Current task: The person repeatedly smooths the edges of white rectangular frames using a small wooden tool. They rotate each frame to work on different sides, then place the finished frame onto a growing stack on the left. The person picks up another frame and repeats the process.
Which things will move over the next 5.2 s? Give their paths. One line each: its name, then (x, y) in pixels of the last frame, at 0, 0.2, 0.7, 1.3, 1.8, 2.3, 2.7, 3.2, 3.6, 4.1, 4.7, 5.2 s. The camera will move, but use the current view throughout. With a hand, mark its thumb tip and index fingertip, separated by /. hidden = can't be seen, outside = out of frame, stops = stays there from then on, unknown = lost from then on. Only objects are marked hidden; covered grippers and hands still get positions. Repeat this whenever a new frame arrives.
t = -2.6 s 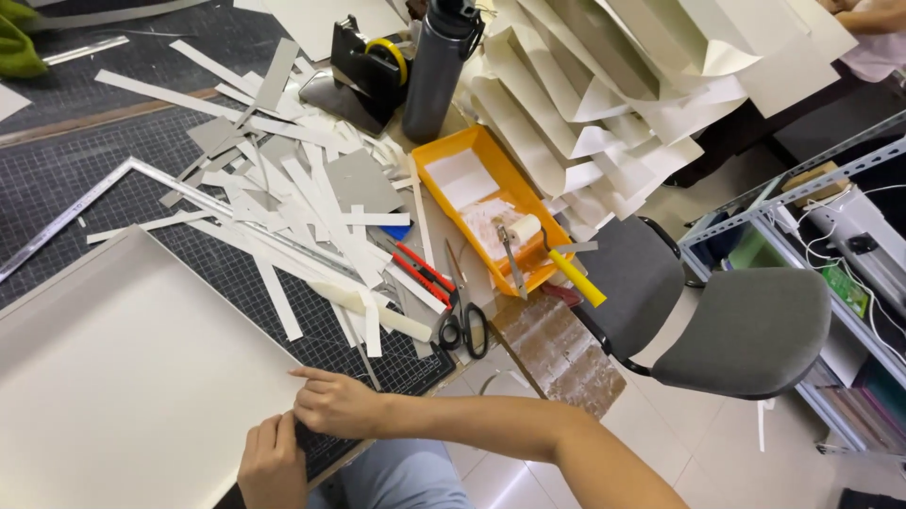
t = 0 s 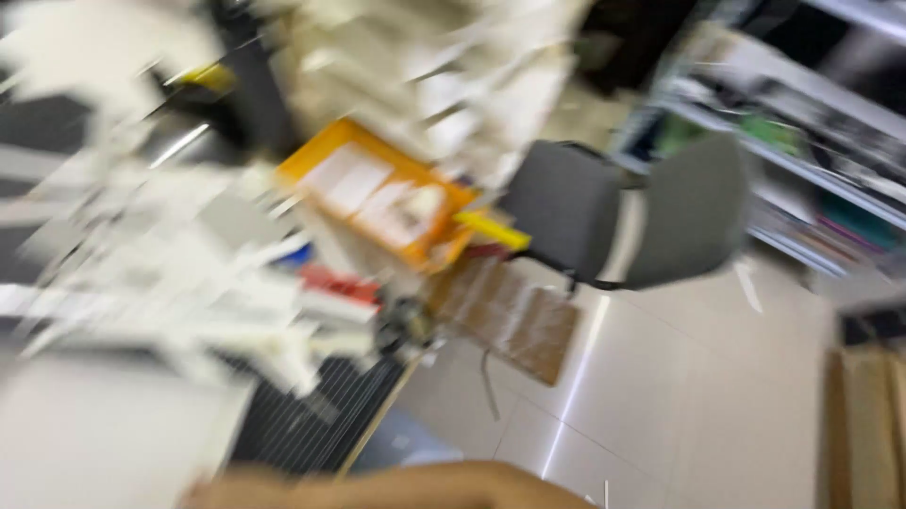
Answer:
shallow white cardboard tray: (116, 431) (110, 438) (61, 494) (68, 497) (58, 498) (84, 473) outside outside outside outside outside outside
cream flat smoothing tool (bone folder): (333, 344) (333, 344) (278, 341) outside outside (210, 349) (234, 371) (130, 459) outside (175, 439) (178, 442) (166, 457)
left hand: (262, 467)/(261, 453) outside outside outside outside outside outside outside outside outside outside outside
right hand: (218, 508)/(204, 503) (304, 368)/(282, 346) (330, 340)/(331, 320) outside outside/(198, 499) (278, 348)/(262, 324) (288, 338)/(251, 356) (218, 425)/(197, 414) (229, 478)/(198, 478) (190, 425)/(171, 417) (194, 426)/(171, 420) (189, 438)/(163, 433)

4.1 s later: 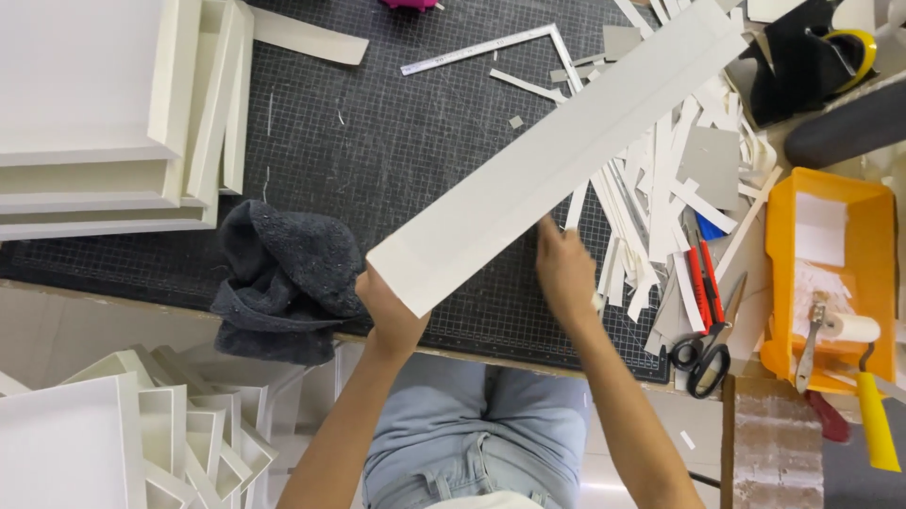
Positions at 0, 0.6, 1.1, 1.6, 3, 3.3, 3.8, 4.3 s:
shallow white cardboard tray: (555, 158) (548, 164) (550, 160) (544, 165) (539, 156) (537, 149) (551, 153) (488, 187)
cream flat smoothing tool (bone folder): (572, 263) (572, 267) (565, 269) (581, 251) hidden hidden (521, 295) (527, 279)
left hand: (433, 246)/(412, 249) (431, 247)/(414, 258) (438, 246)/(418, 247) (430, 245)/(425, 261) (425, 242)/(421, 256) (422, 244)/(417, 255) (432, 250)/(419, 242) (407, 254)/(400, 239)
right hand: (536, 246)/(531, 227) (537, 249)/(529, 229) (532, 254)/(523, 232) (551, 228)/(544, 207) (561, 212)/(558, 194) (559, 197)/(553, 185) (500, 278)/(494, 265) (491, 276)/(485, 263)

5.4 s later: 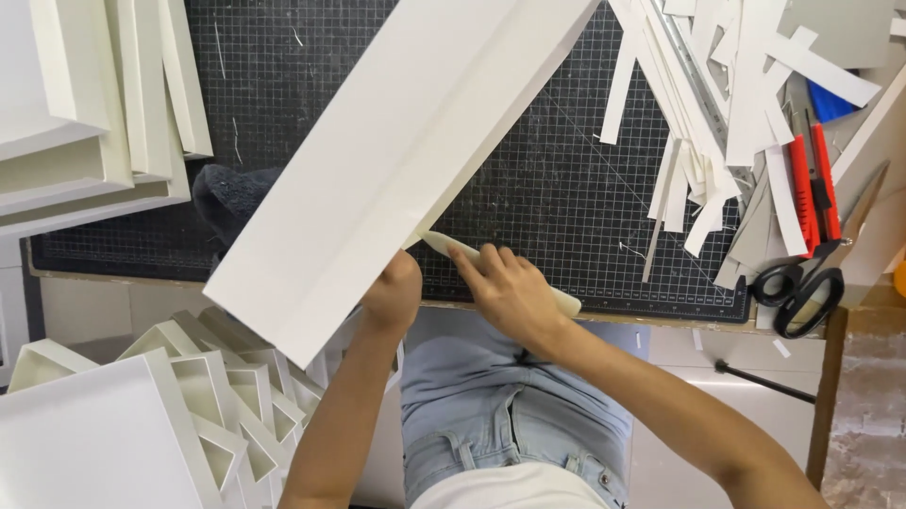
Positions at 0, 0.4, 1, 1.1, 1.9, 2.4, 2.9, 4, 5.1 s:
shallow white cardboard tray: (396, 156) (374, 173) (371, 172) (369, 175) (382, 170) (364, 169) (373, 147) outside (499, 157)
cream flat smoothing tool (bone folder): (498, 271) (490, 268) (489, 275) (496, 261) (491, 264) (490, 265) (543, 204) (743, 237) (703, 256)
left hand: (352, 242)/(348, 223) (345, 233)/(343, 214) (338, 210)/(346, 201) (340, 209)/(349, 202) (339, 223)/(336, 206) (341, 212)/(330, 199) (351, 208)/(282, 210) outside (538, 280)/(620, 263)
right hand: (475, 275)/(453, 253) (467, 271)/(449, 250) (463, 265)/(448, 238) (470, 255)/(456, 227) (471, 261)/(448, 244) (472, 263)/(447, 242) (519, 199)/(501, 178) (732, 270)/(749, 240) outside

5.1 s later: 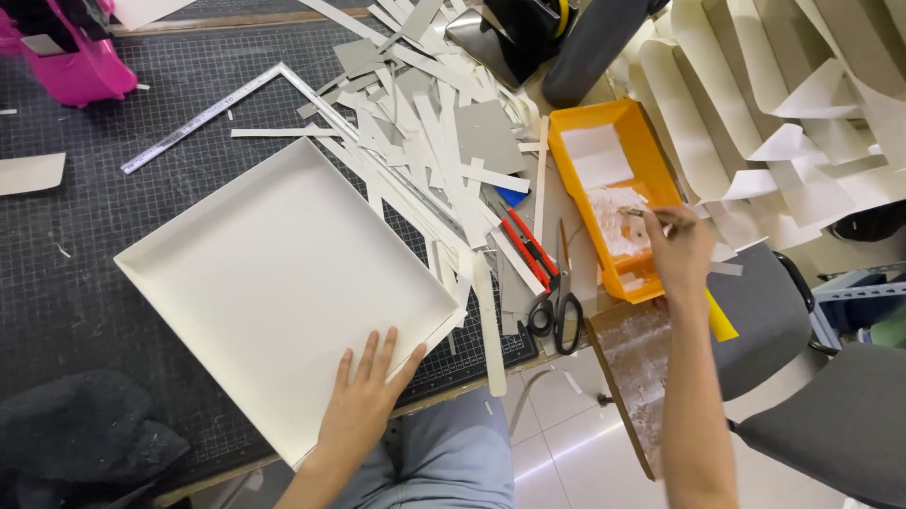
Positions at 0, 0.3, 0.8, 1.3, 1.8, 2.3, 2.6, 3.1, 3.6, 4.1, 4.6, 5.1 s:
shallow white cardboard tray: (290, 297) (283, 292) (279, 268) (294, 270) (281, 277) (278, 271) (288, 273) (298, 273) (290, 273) (282, 278) (272, 271) (256, 266)
wooden-handled glue brush: (660, 216) (640, 195) (656, 229) (394, 396) (383, 410) (458, 310) (383, 382) (332, 459) (362, 422) (390, 424) (486, 285) (451, 284)
left hand: (368, 389)/(420, 347) (374, 378)/(422, 339) (389, 397)/(413, 382) (329, 410)/(286, 374) (314, 421)/(289, 375) (317, 416)/(290, 372) (321, 406)/(288, 371) (332, 401)/(287, 371) (320, 403)/(283, 374) (310, 417)/(283, 372) (300, 426)/(277, 391) (368, 363)/(347, 300)
right hand: (651, 215)/(649, 217) (626, 192)/(623, 204) (641, 226)/(644, 236) (375, 392)/(377, 391) (368, 383)/(364, 386) (442, 296)/(441, 304) (375, 369)/(379, 384) (324, 438)/(324, 434) (350, 403)/(348, 405) (375, 403)/(381, 411) (471, 269)/(459, 274) (425, 285)/(426, 293)

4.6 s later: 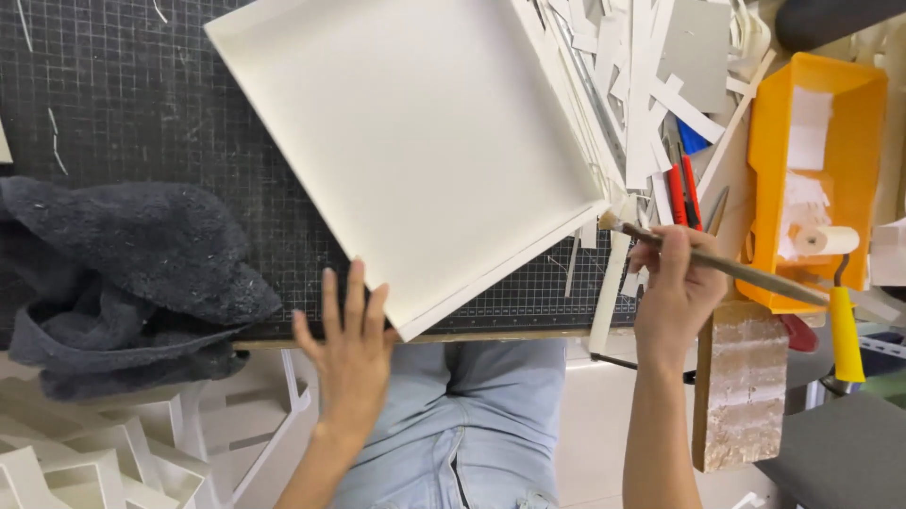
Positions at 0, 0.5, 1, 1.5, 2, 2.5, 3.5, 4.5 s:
shallow white cardboard tray: (411, 141) (404, 130) (417, 128) (420, 130) (421, 127) (425, 133) (433, 138) (408, 145)
wooden-handled glue brush: (715, 263) (631, 237) (691, 224) (664, 259) (642, 252) (677, 262) (607, 287) (801, 300)
left hand: (396, 327)/(384, 284) (487, 285)/(502, 212) (485, 283)/(498, 205) (501, 275)/(489, 203) (501, 277)/(487, 203) (501, 284)/(489, 196) (515, 278)/(469, 195) (488, 267)/(506, 219)
right hand: (678, 230)/(654, 231) (584, 223)/(580, 232) (625, 202)/(625, 209) (616, 230)/(608, 236) (600, 234)/(587, 245) (607, 230)/(594, 240) (568, 253)/(565, 259) (809, 296)/(807, 240)

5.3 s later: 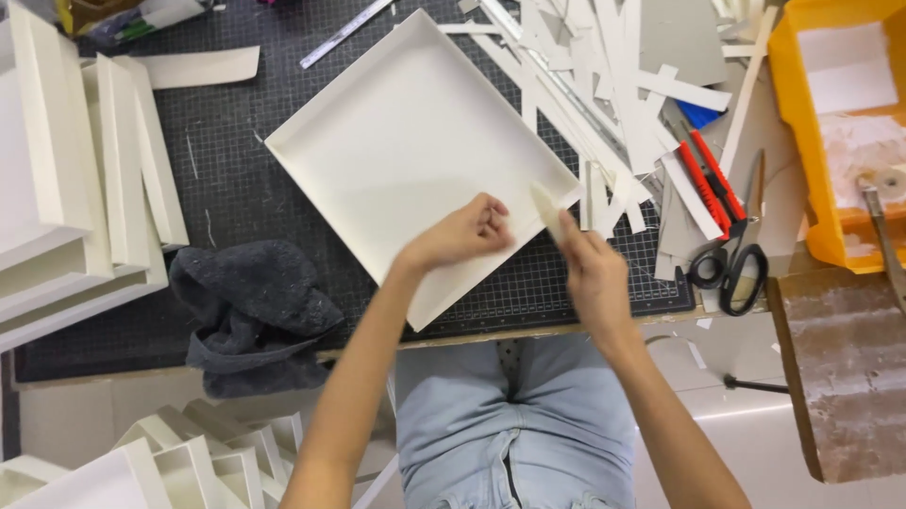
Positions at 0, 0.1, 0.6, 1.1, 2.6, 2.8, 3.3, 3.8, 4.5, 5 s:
shallow white cardboard tray: (422, 167) (423, 170) (421, 173) (413, 186) (405, 203) (400, 208) (404, 200) (411, 182) (428, 180) (426, 173)
cream flat smoothing tool (bone folder): (559, 229) (507, 264) (545, 239) (614, 217) (614, 217) (614, 217) (614, 217) (614, 217) (601, 208) (649, 188)
left hand: (511, 234)/(506, 217) (482, 184)/(503, 208) (486, 183)/(506, 207) (519, 279)/(517, 238) (430, 316)/(440, 314) (434, 317)/(439, 315) (400, 327)/(407, 319) (360, 318)/(361, 331) (415, 333)/(405, 328) (415, 293)/(423, 292)
right hand: (564, 250)/(556, 220) (523, 291)/(508, 260) (551, 261)/(533, 229) (580, 261)/(553, 248) (541, 284)/(530, 291) (475, 305)/(467, 316) (445, 309)/(443, 322) (466, 295)/(438, 305) (584, 214)/(574, 204) (635, 232)/(649, 198)

